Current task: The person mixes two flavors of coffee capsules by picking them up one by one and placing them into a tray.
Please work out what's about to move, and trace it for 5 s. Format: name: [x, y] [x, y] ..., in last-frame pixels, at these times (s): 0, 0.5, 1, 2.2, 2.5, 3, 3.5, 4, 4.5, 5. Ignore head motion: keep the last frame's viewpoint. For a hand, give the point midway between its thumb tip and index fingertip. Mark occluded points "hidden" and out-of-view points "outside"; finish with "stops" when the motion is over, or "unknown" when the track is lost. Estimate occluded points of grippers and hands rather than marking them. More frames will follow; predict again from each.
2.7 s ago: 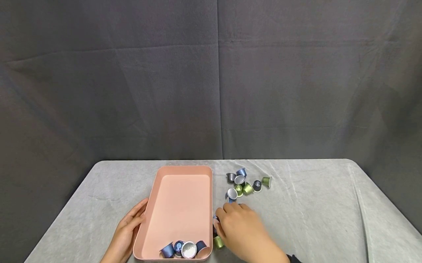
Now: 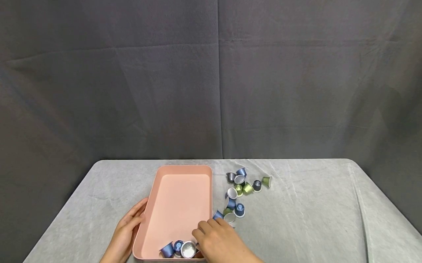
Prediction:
blue coffee capsule: hidden hidden hidden [228, 234] [228, 234] [226, 232] [225, 231] [225, 226] [225, 221] [217, 218]
right hand: [200, 233] [201, 231] [205, 223] [229, 222] [230, 226] [229, 227] [230, 226] [230, 223] [227, 219] [219, 215]

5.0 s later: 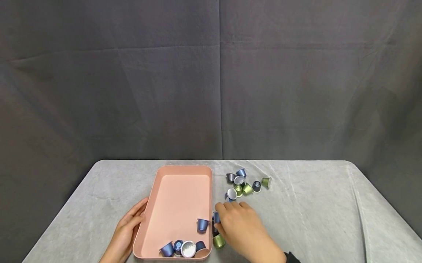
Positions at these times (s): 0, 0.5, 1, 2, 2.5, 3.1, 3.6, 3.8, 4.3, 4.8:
blue coffee capsule: [217, 218] [209, 222] [204, 228] [199, 237] [201, 237] [202, 232] stops
right hand: [219, 214] [212, 217] [208, 222] [204, 233] [204, 230] [207, 223] [222, 213] [228, 211] [236, 207] [241, 207]

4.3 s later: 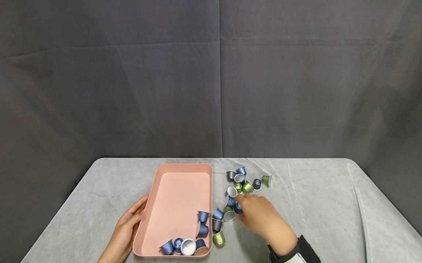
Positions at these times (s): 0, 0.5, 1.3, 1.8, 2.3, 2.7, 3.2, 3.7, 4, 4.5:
blue coffee capsule: [238, 207] [239, 207] [237, 207] [237, 207] [238, 207] [239, 205] [229, 205] [211, 214] [203, 223] [195, 235]
right hand: [237, 205] [241, 205] [239, 206] [239, 205] [241, 206] [242, 204] [231, 204] [214, 210] [205, 216] [199, 228]

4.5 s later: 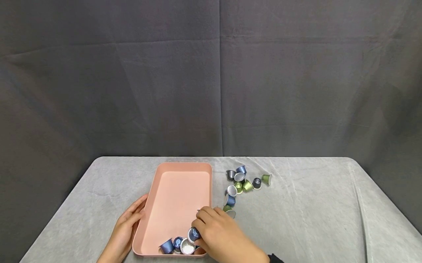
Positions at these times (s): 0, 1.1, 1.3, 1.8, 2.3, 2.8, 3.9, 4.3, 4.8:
right hand: [198, 228] [201, 227] [202, 225] [211, 218] [221, 214] [227, 210] stops

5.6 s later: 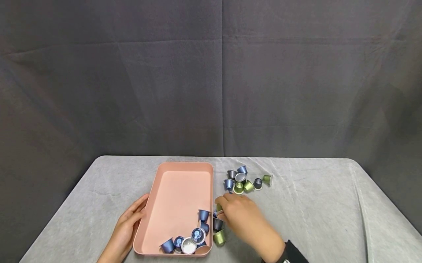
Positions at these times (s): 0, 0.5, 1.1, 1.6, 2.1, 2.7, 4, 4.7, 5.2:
green coffee capsule: [220, 209] [205, 216] [197, 221] [179, 222] stops
right hand: [218, 206] [204, 210] [195, 215] [197, 215] [199, 214] [202, 213] [222, 213] stops

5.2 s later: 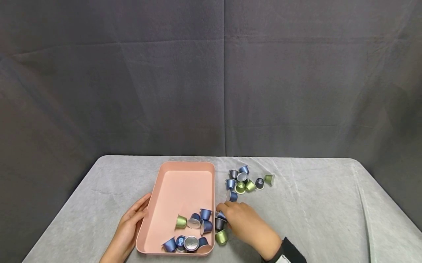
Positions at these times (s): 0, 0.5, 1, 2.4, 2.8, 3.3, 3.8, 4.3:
blue coffee capsule: [221, 216] [225, 216] [225, 215] [220, 210] [217, 211] [205, 221] [199, 231] [198, 233]
right hand: [224, 213] [227, 213] [227, 212] [221, 206] [216, 207] [207, 215] [202, 223] [201, 225]

